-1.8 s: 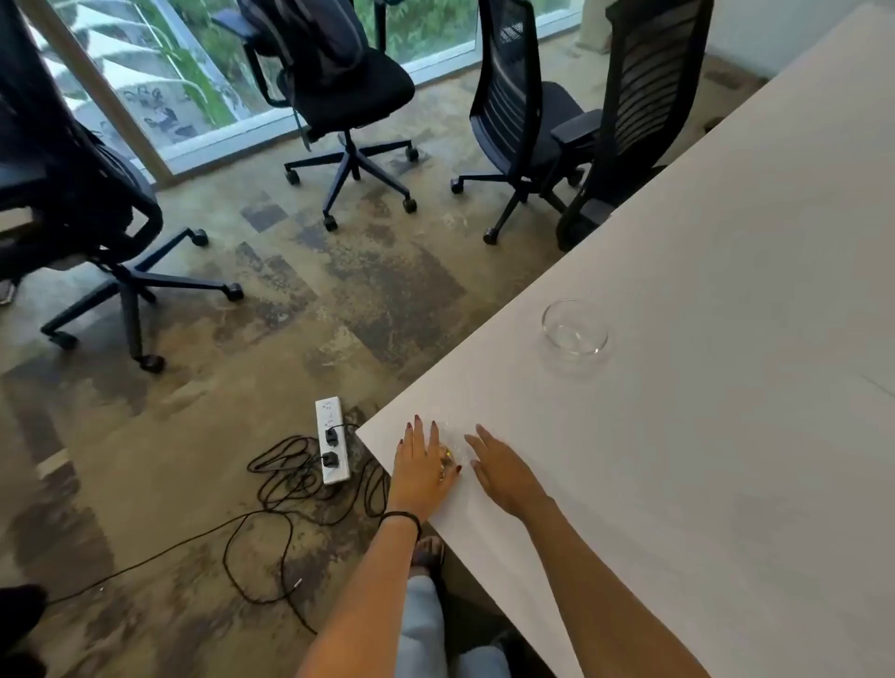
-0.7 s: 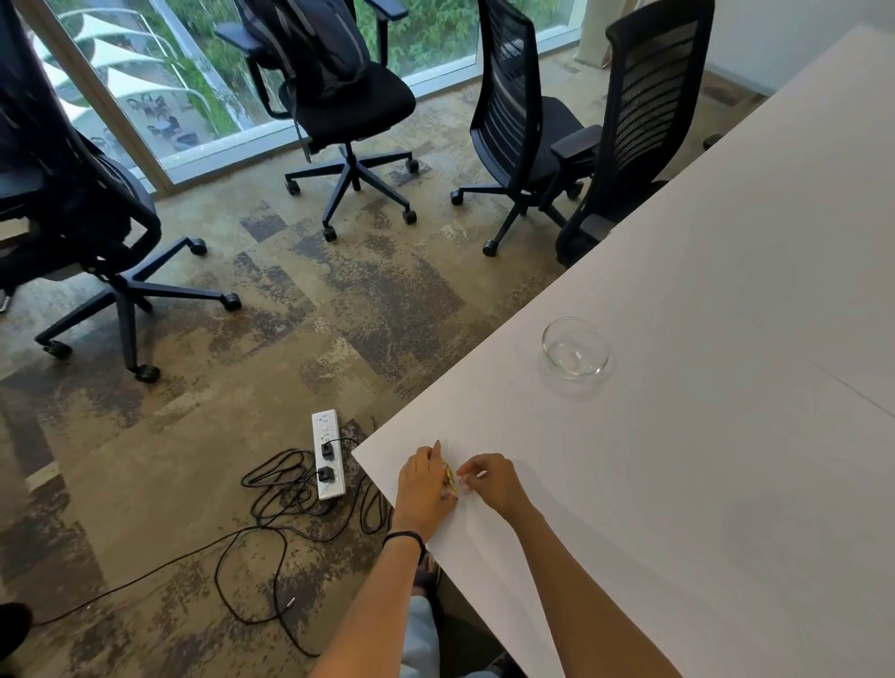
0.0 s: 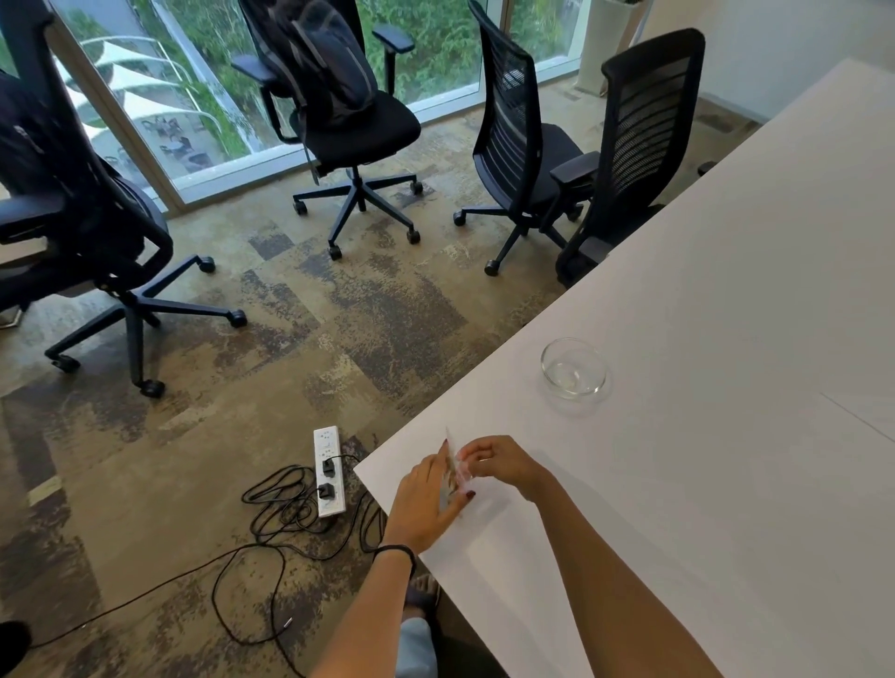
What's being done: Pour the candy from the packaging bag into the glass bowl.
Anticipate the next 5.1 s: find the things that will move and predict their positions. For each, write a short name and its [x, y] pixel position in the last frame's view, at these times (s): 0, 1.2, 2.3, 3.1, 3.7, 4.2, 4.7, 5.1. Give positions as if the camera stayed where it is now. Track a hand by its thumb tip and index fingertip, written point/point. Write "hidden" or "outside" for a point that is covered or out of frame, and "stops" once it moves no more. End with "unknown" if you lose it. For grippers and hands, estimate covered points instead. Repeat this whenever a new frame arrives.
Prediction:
clear plastic packaging bag: [453, 472] [478, 465] [596, 395] [699, 408] [739, 405] [664, 378] [613, 378] [603, 370]
bunch of gold and orange wrapped candies: [450, 482] [476, 462] [591, 404] [685, 424] [727, 422] [663, 395] [613, 384] [599, 376]
left hand: [472, 485]/[446, 441] [458, 447]/[455, 464] [591, 362]/[597, 361] [700, 391]/[690, 367] [729, 417]/[732, 390] [651, 383]/[651, 377] [608, 372]/[622, 387] [594, 368]/[612, 383]
right hand: [468, 467]/[460, 459] [506, 457]/[501, 463] [583, 410]/[598, 389] [646, 413]/[662, 404] [688, 417]/[722, 394] [640, 392]/[657, 382] [609, 387]/[621, 376] [602, 384]/[611, 358]

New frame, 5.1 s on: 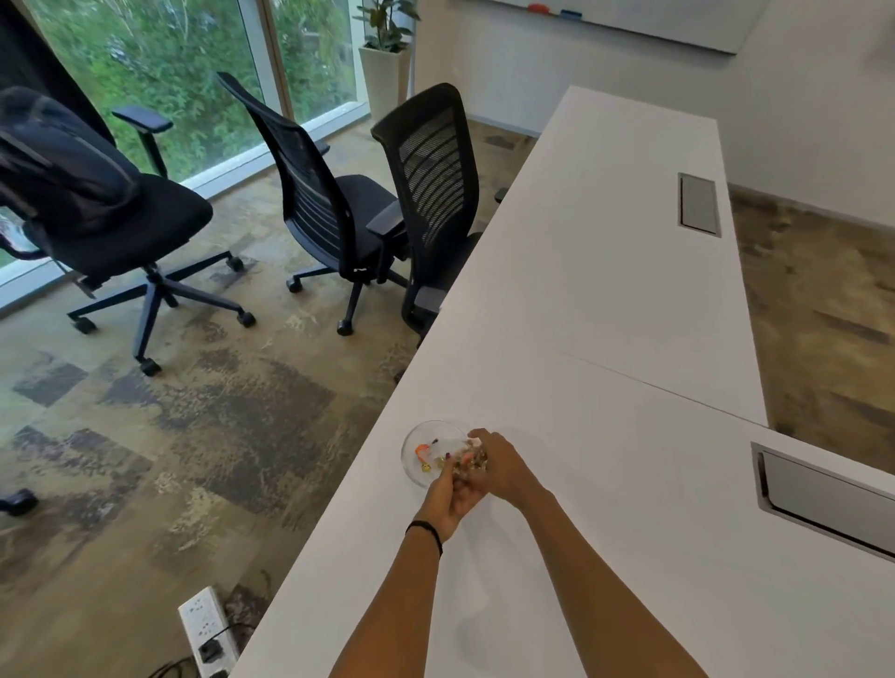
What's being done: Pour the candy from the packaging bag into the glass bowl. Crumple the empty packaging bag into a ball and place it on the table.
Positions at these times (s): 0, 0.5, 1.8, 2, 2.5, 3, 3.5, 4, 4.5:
clear plastic packaging bag: [463, 457] [458, 448] [442, 428] [442, 450] [460, 509] [461, 555] [377, 652] [343, 677] [350, 661]
bunch of gold and orange wrapped candies: [463, 460] [442, 451] [439, 464] stops
left hand: [455, 455]/[477, 461] [445, 451]/[467, 464] [402, 432]/[410, 436] [400, 426]/[412, 429] [452, 479]/[452, 466] [449, 559]/[443, 535] [364, 673]/[358, 637] outside/[308, 671] [307, 640]/[316, 624]
right hand: [466, 474]/[467, 438] [469, 465]/[470, 432] [471, 430]/[471, 434] [476, 457]/[473, 455] [503, 581]/[485, 557] [490, 543]/[496, 541] [403, 649]/[404, 651] [385, 673]/outside [389, 628]/[388, 620]

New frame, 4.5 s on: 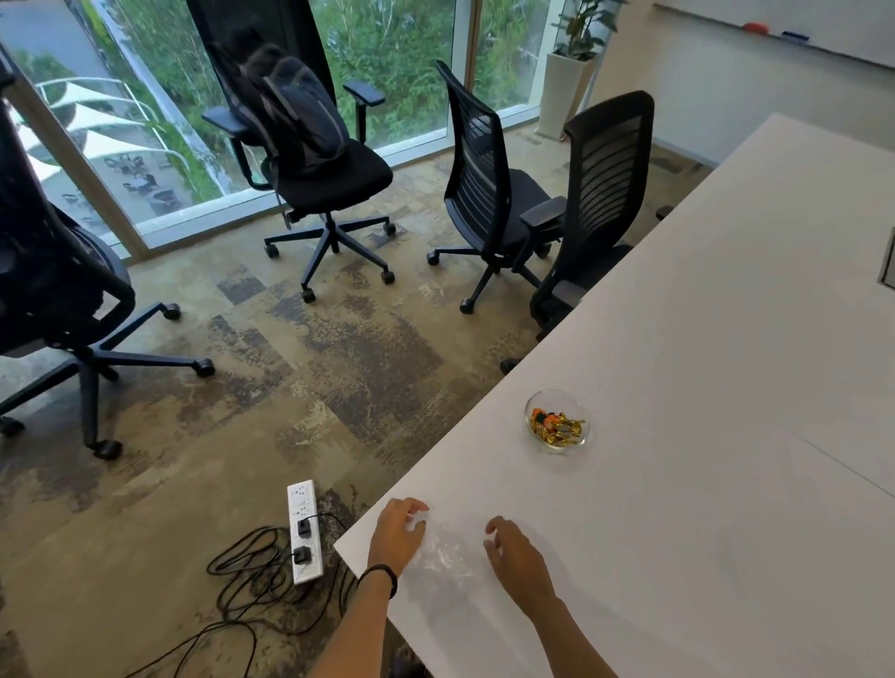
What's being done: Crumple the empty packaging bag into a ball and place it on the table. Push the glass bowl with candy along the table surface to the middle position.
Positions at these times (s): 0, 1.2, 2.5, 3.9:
clear glass bowl: [557, 422] [554, 423] outside [857, 635]
bunch of gold and orange wrapped candies: [557, 428] [555, 426] outside [860, 640]
left hand: [420, 521]/[428, 513] [539, 401]/[541, 403] outside [838, 594]/[836, 597]
right hand: [488, 539]/[487, 534] [582, 427]/[569, 422] outside outside/[883, 640]

